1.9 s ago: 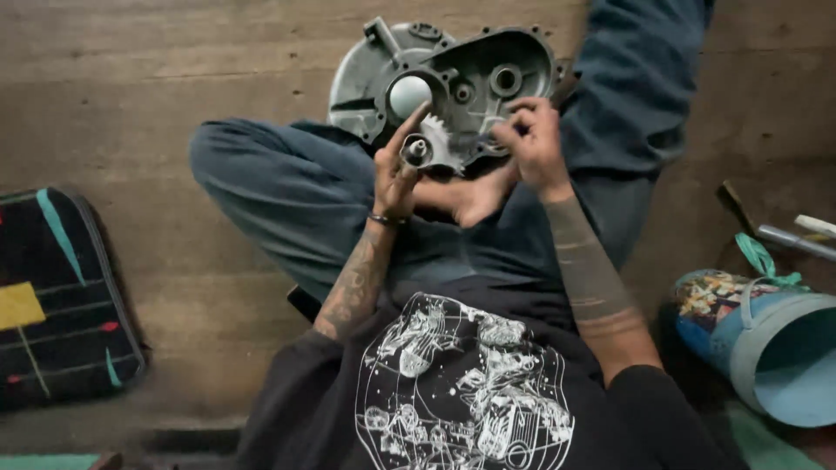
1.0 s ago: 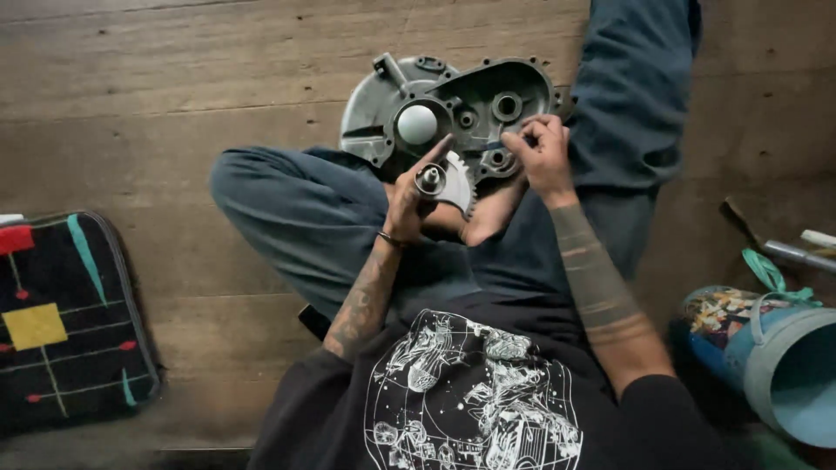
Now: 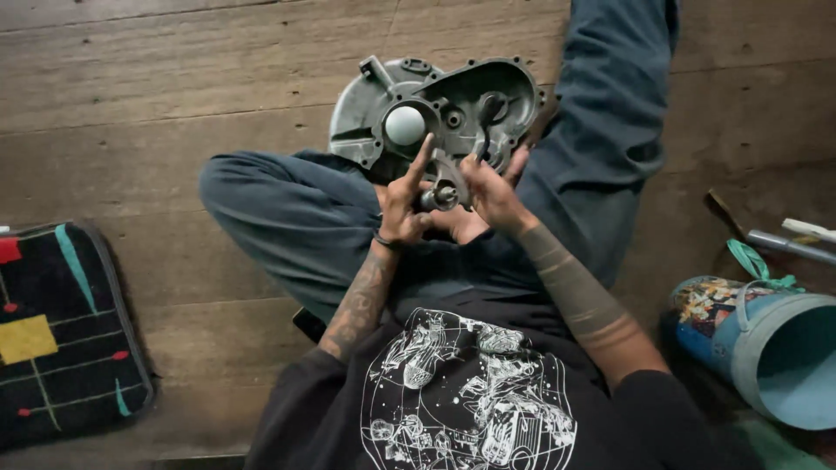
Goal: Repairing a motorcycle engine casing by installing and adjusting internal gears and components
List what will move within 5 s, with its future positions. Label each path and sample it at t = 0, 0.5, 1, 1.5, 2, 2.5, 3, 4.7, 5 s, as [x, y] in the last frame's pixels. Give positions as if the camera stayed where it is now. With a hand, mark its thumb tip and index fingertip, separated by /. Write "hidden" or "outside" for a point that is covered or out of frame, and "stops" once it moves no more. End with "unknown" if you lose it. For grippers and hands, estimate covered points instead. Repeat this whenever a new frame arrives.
metal sector gear with shaft: [447, 187] [460, 168] [456, 183] [425, 168] [487, 168] [519, 160] [530, 153] [526, 162] [512, 154]
blue-handled wire brush: [485, 134] [533, 139] [540, 122] [475, 147] [511, 110] [543, 103] [560, 98] [540, 129] [537, 118]
left hand: [429, 233]/[427, 146] [453, 202]/[453, 133] [430, 171]/[453, 182] [441, 181]/[418, 153] [478, 167]/[481, 160] [376, 222]/[370, 177] [25, 404]/[40, 363] [417, 221]/[397, 177] [522, 180]/[505, 141]
right hand: [457, 162]/[468, 172] [477, 157]/[507, 165] [531, 135]/[515, 161] [484, 143]/[510, 151] [495, 145]/[495, 139] [528, 133]/[528, 130] [543, 123]/[540, 125] [542, 126]/[535, 118] [534, 127]/[528, 124]

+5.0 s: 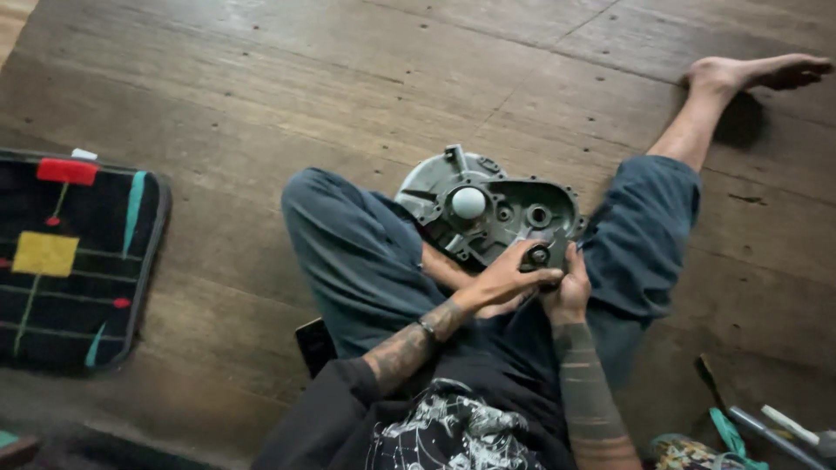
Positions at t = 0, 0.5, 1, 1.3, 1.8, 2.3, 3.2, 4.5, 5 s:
metal sector gear with shaft: [550, 255] [500, 247] [491, 242] [496, 244] [490, 241] [488, 240] [488, 241] [499, 252] [485, 241]
blue-handled wire brush: [576, 235] [531, 247] [524, 244] [534, 246] [527, 244] [527, 245] [544, 236] [559, 241] [540, 233]
left hand: [558, 276]/[549, 242] [513, 246]/[505, 231] [500, 243]/[490, 222] [507, 250]/[494, 224] [501, 243]/[489, 221] [498, 242]/[487, 222] [492, 239]/[488, 224] [506, 255]/[500, 236] [490, 241]/[483, 226]
right hand: [572, 242]/[567, 238] [556, 243]/[555, 251] [555, 241]/[553, 251] [554, 244]/[558, 251] [552, 241]/[554, 248] [552, 243]/[553, 250] [556, 241]/[556, 246] [560, 246]/[553, 250] [550, 244]/[560, 248]

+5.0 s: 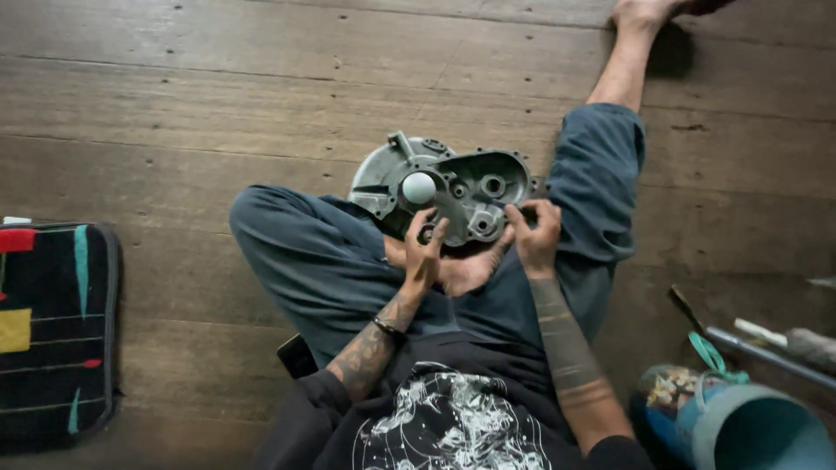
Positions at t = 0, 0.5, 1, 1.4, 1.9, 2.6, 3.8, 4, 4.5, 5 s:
blue-handled wire brush: [494, 204] [489, 208] [489, 210] [480, 229] [502, 217] [497, 205] [482, 227] [483, 229] [486, 226] [489, 225]
right hand: [505, 213]/[516, 215] [501, 214]/[512, 217] [503, 214]/[514, 217] [500, 220]/[510, 221] [521, 212]/[513, 211] [509, 210]/[518, 212] [491, 223]/[500, 222] stops

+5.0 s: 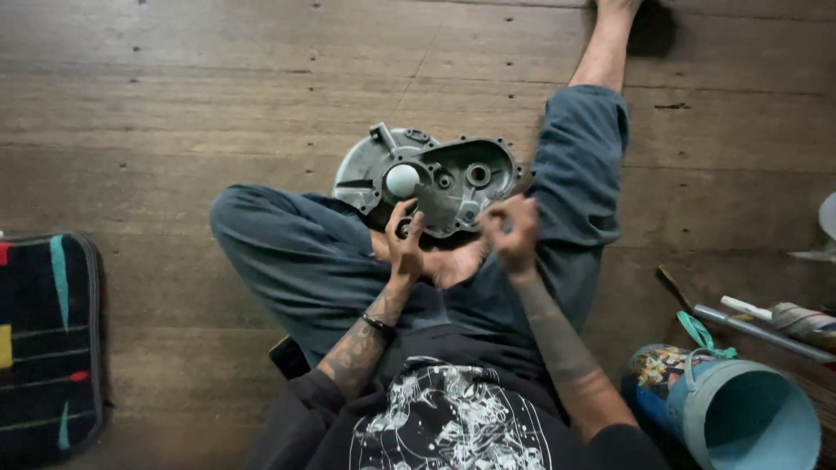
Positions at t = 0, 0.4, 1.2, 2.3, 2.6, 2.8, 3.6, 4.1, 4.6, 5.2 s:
blue-handled wire brush: [475, 213] [473, 200] [472, 198] [473, 195] [473, 192] [472, 195] [470, 202] stops
right hand: [481, 212]/[490, 212] [500, 213]/[490, 205] [487, 206]/[493, 207] [491, 203]/[495, 206] [491, 199]/[499, 201] [485, 200]/[496, 204] [478, 203]/[485, 207] [476, 204]/[486, 204] [490, 202]/[486, 205] [478, 204]/[486, 203]

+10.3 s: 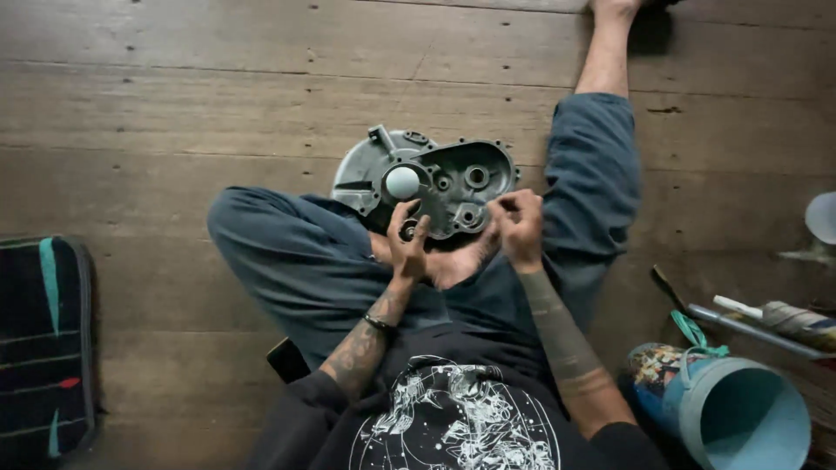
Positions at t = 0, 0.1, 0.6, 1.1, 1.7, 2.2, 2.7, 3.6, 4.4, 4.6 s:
metal sector gear with shaft: [425, 219] [427, 218] [435, 198] [435, 222] [433, 214] [433, 206] [448, 193] [448, 192] [446, 197] [444, 201]
blue-handled wire brush: [477, 201] [464, 211] [481, 194] [502, 206] [498, 202] [499, 195] [489, 196] [489, 189] [483, 192] [480, 194]
left hand: [428, 219]/[420, 202] [430, 218]/[421, 200] [434, 207]/[425, 195] [437, 215]/[427, 203] [430, 213]/[425, 198] [429, 205]/[427, 192] [445, 188]/[444, 182] [444, 189]/[449, 194] [444, 193]/[447, 198] [442, 194]/[446, 200]
right hand: [486, 209]/[496, 208] [477, 210]/[484, 209] [490, 199]/[496, 200] [505, 199]/[513, 202] [504, 204]/[510, 207] [513, 202]/[517, 208] [499, 200]/[504, 201] [503, 197]/[506, 198] [494, 196]/[500, 195] [491, 191]/[499, 190]

